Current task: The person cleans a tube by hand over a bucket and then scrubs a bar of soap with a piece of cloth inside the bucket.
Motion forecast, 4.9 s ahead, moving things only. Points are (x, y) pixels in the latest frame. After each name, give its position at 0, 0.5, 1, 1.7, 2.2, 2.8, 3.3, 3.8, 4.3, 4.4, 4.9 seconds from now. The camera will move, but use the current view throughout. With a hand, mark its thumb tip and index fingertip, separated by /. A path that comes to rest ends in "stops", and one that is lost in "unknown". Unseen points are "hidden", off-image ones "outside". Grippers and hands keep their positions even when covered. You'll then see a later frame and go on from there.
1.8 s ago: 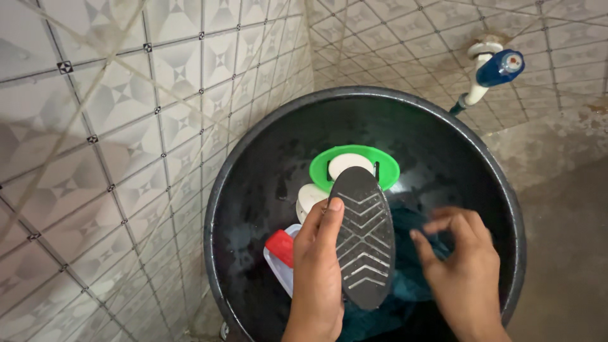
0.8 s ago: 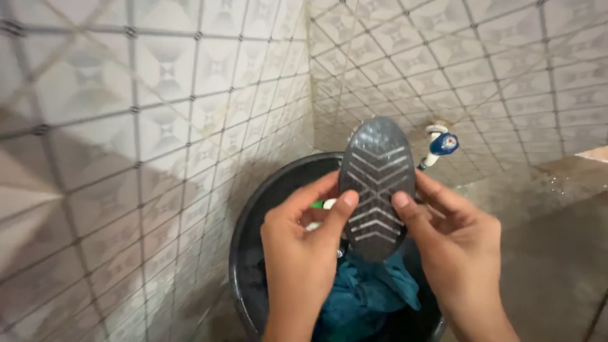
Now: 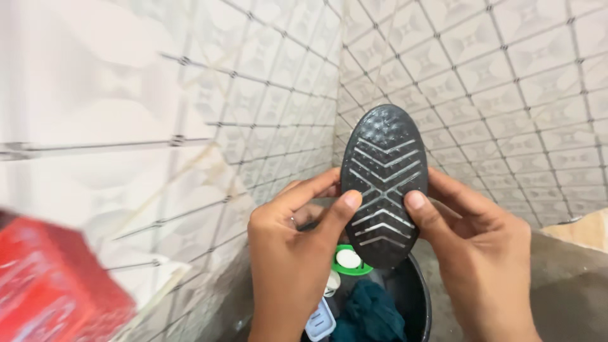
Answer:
black oval scrub brush: (384, 186) (367, 173) (400, 181) outside outside outside (173, 25) (171, 27) (174, 23) stops
left hand: (355, 195)/(343, 170) (317, 203)/(302, 165) (346, 213)/(332, 161) unknown
right hand: (415, 198)/(416, 168) (389, 198)/(395, 156) (437, 200)/(439, 155) unknown

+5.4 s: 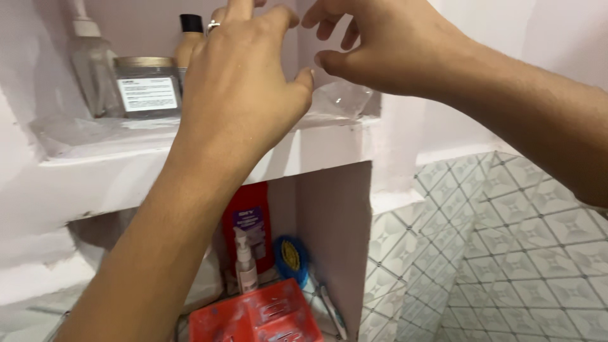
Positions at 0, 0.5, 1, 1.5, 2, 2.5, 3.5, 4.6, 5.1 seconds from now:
left hand: (306, 75)/(290, 25) (427, 114)/(413, 55) (571, 178)/(568, 109) (564, 225)/(566, 175) (544, 254)/(540, 220) (520, 313)/(512, 286) outside/(485, 334) outside outside/(493, 338)
right hand: (329, 61)/(316, 23) (476, 95)/(467, 58) outside/(601, 139) outside (575, 264)/(578, 240) (542, 313)/(542, 298) outside outside outside

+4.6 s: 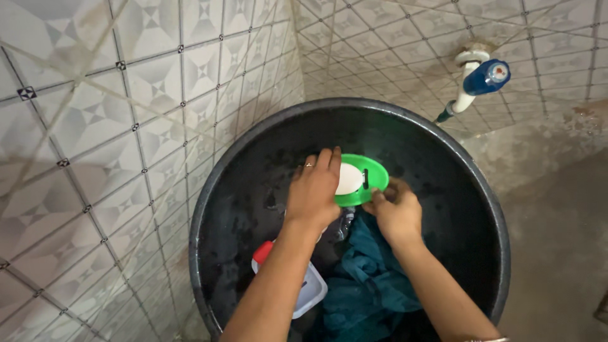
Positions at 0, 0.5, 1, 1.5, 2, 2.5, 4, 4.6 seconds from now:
green soap dish with white soap: (351, 180) (351, 185) (309, 233) (339, 257) (344, 268) (356, 254) (354, 232) (346, 234)
teal cloth: (369, 280) (369, 280) (392, 255) (403, 260) (403, 263) (402, 270) stops
left hand: (327, 199)/(337, 149) (356, 222)/(330, 152) (335, 263)/(286, 195) (367, 294)/(314, 216) (365, 304)/(318, 225) (370, 291)/(323, 212) (276, 245)/(315, 204) (277, 206)/(323, 195)
right hand: (375, 192)/(382, 181) (373, 178)/(373, 151) (362, 271)/(356, 253) (384, 278)/(387, 247) (383, 293)/(378, 273) (372, 288)/(374, 269) (395, 262)/(405, 261) (385, 275)/(405, 269)

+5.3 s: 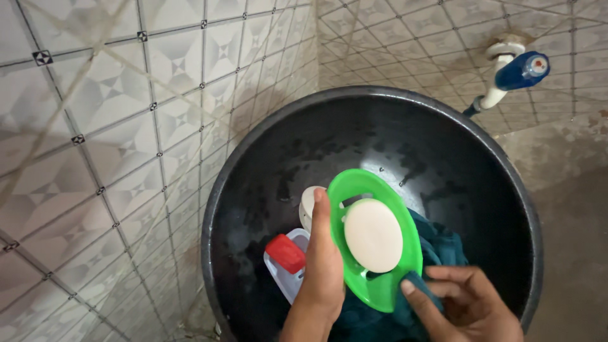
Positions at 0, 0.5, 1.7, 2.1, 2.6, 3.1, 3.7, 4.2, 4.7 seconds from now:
green soap dish with white soap: (373, 238) (378, 262) (376, 257) (385, 272) (391, 239) (352, 257) (365, 270) (393, 298) (375, 282)
teal cloth: (427, 271) (425, 273) (424, 265) (438, 271) (416, 289) (432, 264) (408, 238) (395, 227) (393, 226)
left hand: (315, 194)/(361, 193) (343, 197)/(375, 208) (352, 191)/(363, 211) (368, 208)/(376, 235) (316, 239)/(317, 213) (297, 261)/(313, 203) (316, 238)/(359, 218) (355, 245)/(379, 245) (341, 239)/(372, 236)
right hand: (414, 282)/(425, 276) (420, 243)/(427, 238) (419, 261)/(425, 252) (425, 237)/(430, 223) (447, 242)/(449, 236) (404, 273)/(404, 271) (409, 267)/(417, 253) (410, 271)/(384, 245) (408, 277)/(385, 248)

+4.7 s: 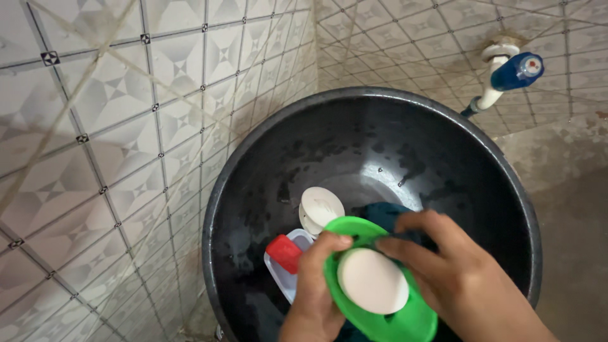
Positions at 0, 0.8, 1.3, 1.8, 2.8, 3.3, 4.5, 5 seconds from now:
green soap dish with white soap: (375, 280) (359, 268) (344, 258) (345, 256) (383, 248) (385, 222) (367, 172) (385, 159)
teal cloth: (391, 223) (426, 244) (427, 254) (428, 254) (439, 228) stops
left hand: (342, 238)/(372, 235) (304, 233)/(344, 211) (283, 252)/(309, 219) (279, 252)/(307, 218) (313, 189)/(338, 182) (353, 237)/(347, 211) (319, 185)/(326, 165) (327, 182)/(332, 153)
right hand: (408, 275)/(385, 246) (446, 260)/(442, 244) (389, 296)/(393, 281) (386, 315)/(384, 305) (432, 259)/(426, 249) (427, 258)/(429, 238) (422, 194)/(417, 170) (454, 178)/(446, 152)

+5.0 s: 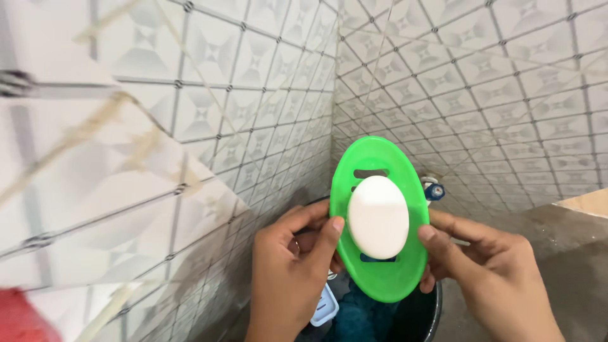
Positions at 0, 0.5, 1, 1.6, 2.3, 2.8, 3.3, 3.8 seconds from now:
green soap dish with white soap: (378, 219) (372, 202) (364, 284) outside hidden hidden hidden hidden
left hand: (341, 223)/(344, 208) (348, 208)/(348, 197) (325, 318)/(324, 283) outside unknown
right hand: (427, 238)/(423, 221) (399, 207)/(398, 194) (405, 276)/(396, 247) outside unknown

